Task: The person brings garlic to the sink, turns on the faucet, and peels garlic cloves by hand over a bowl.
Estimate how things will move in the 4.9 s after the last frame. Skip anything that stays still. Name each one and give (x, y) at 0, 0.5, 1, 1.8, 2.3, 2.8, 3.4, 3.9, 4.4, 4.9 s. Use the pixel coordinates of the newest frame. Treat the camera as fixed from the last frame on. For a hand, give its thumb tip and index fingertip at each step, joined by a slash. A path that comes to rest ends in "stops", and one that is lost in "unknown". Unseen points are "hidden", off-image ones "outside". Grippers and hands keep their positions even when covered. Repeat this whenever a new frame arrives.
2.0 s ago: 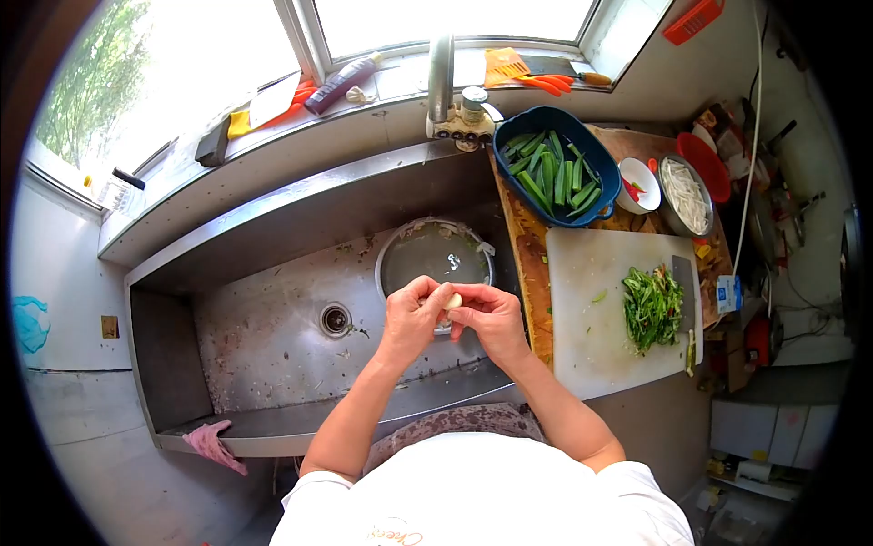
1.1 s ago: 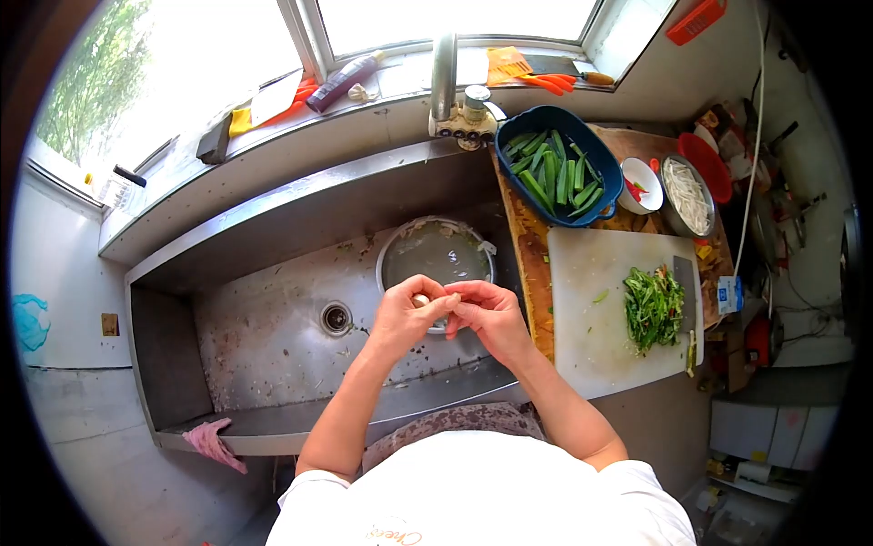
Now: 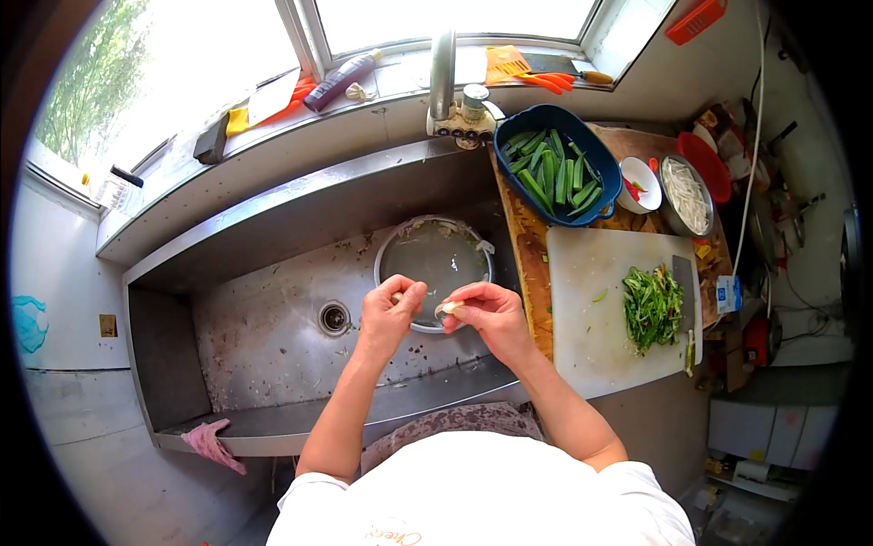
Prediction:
small pale garlic clove: (450, 308) (453, 304) (456, 305) (452, 302) (457, 308) (456, 299) (459, 292) (473, 296) (468, 304) (462, 303)
handful of unpeeled garlic cloves: (397, 298) (417, 310) (401, 303) hidden hidden (425, 301) (420, 310) stops
left hand: (423, 286)/(424, 292) (448, 300)/(445, 306) (427, 290)/(425, 296) (437, 295)/(430, 302) (457, 307)/(446, 315) (453, 297)/(450, 301) (447, 300)/(445, 298) (433, 300)/(428, 308) (454, 303)/(444, 306) (428, 286)/(427, 299)
right hand: (458, 309)/(455, 300) (454, 313)/(455, 296) (461, 310)/(461, 288) (455, 311)/(455, 295) (463, 315)/(459, 304) (470, 303)/(456, 289) (467, 292)/(459, 285) (481, 289)/(474, 284) (462, 308)/(465, 283) (462, 307)/(461, 293)

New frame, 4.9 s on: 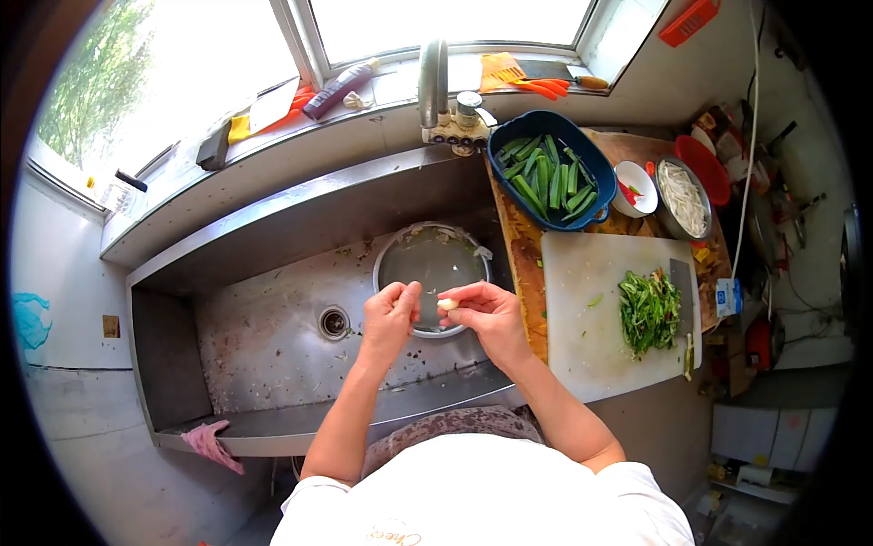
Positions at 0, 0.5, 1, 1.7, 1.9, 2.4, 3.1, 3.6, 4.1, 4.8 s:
small pale garlic clove: (447, 304) (448, 308) (448, 311) (525, 301) (545, 298) (588, 291) stops
small pale garlic clove: hidden hidden hidden hidden hidden (440, 301) (431, 320) (438, 313) (439, 316) (441, 319)
left hand: (419, 289)/(419, 302) (447, 306)/(443, 315) (436, 296)/(438, 307) (407, 288)/(435, 281) (412, 284)/(439, 276) (414, 291)/(428, 289) (433, 314)/(436, 311) (429, 304)/(433, 308) (433, 314)/(435, 313) (425, 329)/(440, 329)
right hand: (451, 309)/(451, 296) (445, 322)/(444, 301) (457, 316)/(449, 301) (591, 294)/(593, 289) (537, 278)/(540, 270) (442, 310)/(442, 302) (435, 328)/(439, 321) (440, 320)/(438, 312) (445, 318)/(443, 310) (452, 320)/(447, 313)

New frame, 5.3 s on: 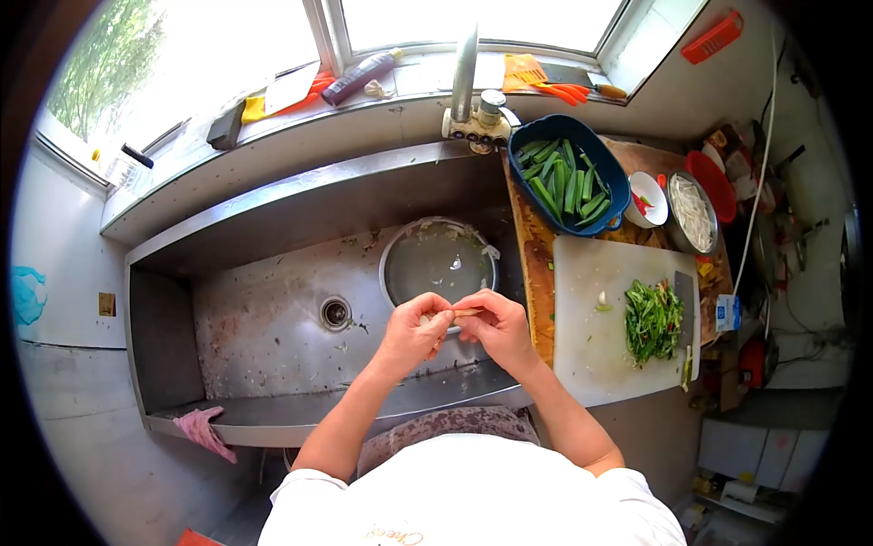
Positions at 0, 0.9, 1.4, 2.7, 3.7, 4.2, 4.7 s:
handful of unpeeled garlic cloves: (426, 321) (427, 316) (420, 315) (427, 309) (415, 305) (433, 308) (426, 312)
left hand: (452, 312)/(453, 316) (453, 305)/(451, 304) (448, 311)/(451, 312) (454, 301)/(453, 302) (441, 298)/(444, 295) (456, 300)/(453, 303) (453, 309)/(450, 307)
right hand: (459, 319)/(456, 309) (467, 312)/(466, 309) (458, 319)/(459, 311) (461, 311)/(462, 300) (469, 306)/(463, 292) (462, 315)/(458, 304) (466, 312)/(468, 303)

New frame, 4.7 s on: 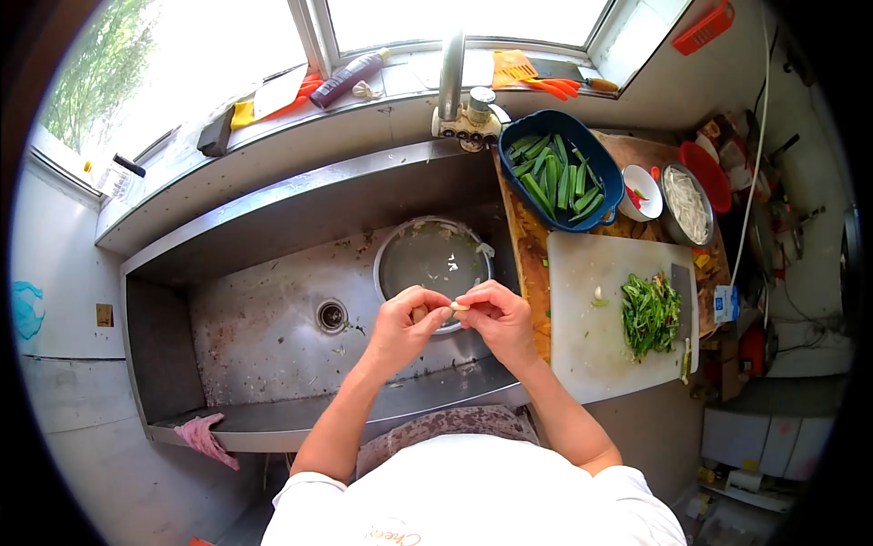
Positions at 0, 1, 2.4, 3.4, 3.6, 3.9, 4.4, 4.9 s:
right hand: (460, 312)/(462, 304) (476, 308)/(470, 308) (467, 303)/(460, 305) (462, 316)/(461, 304) (455, 317)/(458, 309) (455, 318)/(458, 309) (456, 315)/(451, 305) (449, 319)/(444, 308)

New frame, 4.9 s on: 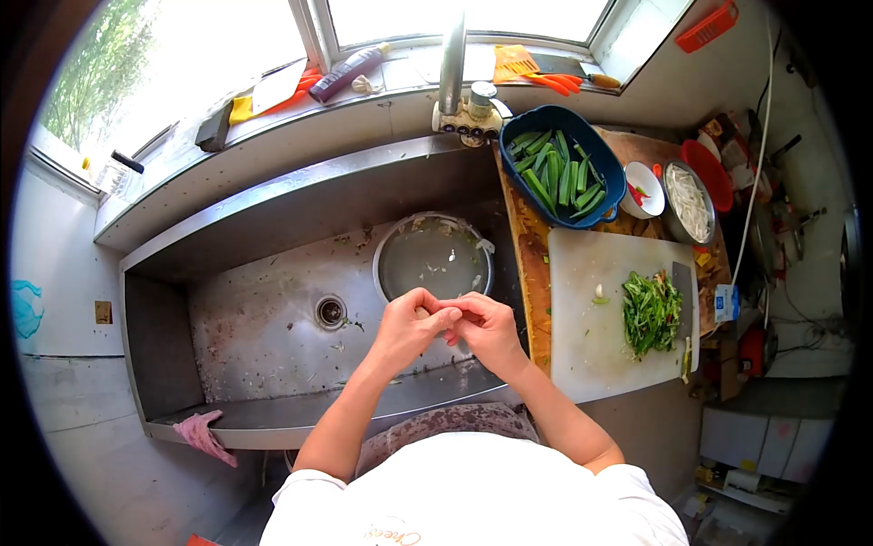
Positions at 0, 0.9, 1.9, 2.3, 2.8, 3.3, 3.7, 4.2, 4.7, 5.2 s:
handful of unpeeled garlic cloves: (421, 313) (423, 318) (421, 321) (423, 322) (422, 336) (419, 322) (422, 313) (420, 313) (413, 318) (408, 321)
left hand: (450, 308)/(442, 313) (442, 311)/(438, 313) (453, 308)/(450, 317) (456, 312)/(451, 319) (455, 310)/(453, 313) (456, 317)/(452, 319) (460, 311)/(446, 317) (451, 312)/(447, 315) (421, 289)/(422, 296) (426, 280)/(431, 286)
right hand: (449, 316)/(443, 305) (451, 321)/(446, 308) (472, 315)/(462, 306) (473, 311)/(463, 304) (473, 310)/(462, 302) (471, 312)/(459, 308) (469, 308)/(450, 302) (460, 311)/(450, 298) (475, 304)/(461, 299) (473, 291)/(462, 292)

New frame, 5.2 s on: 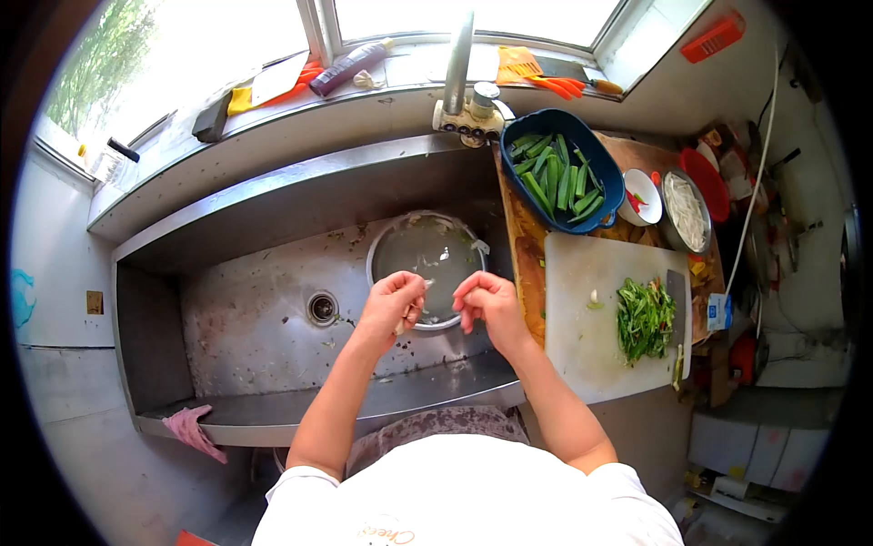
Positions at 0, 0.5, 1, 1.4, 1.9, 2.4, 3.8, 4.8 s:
small pale garlic clove: hidden hidden hidden (401, 265) hidden hidden (450, 314) (464, 296)
handful of unpeeled garlic cloves: (402, 322) (385, 285) (376, 265) (373, 281) (390, 319) hidden (406, 349) hidden
left hand: (422, 281)/(427, 287) (387, 258)/(400, 254) (371, 240)/(379, 245) (366, 241)/(377, 251) (409, 277)/(408, 287) (415, 304)/(418, 311) (425, 316)/(436, 322) (430, 320)/(426, 328)
right hand: (470, 294)/(459, 294) (441, 292)/(433, 285) (409, 266)/(410, 267) (381, 271)/(383, 253) (419, 280)/(420, 259) (426, 314)/(426, 297) (457, 296)/(444, 306) (472, 289)/(452, 284)

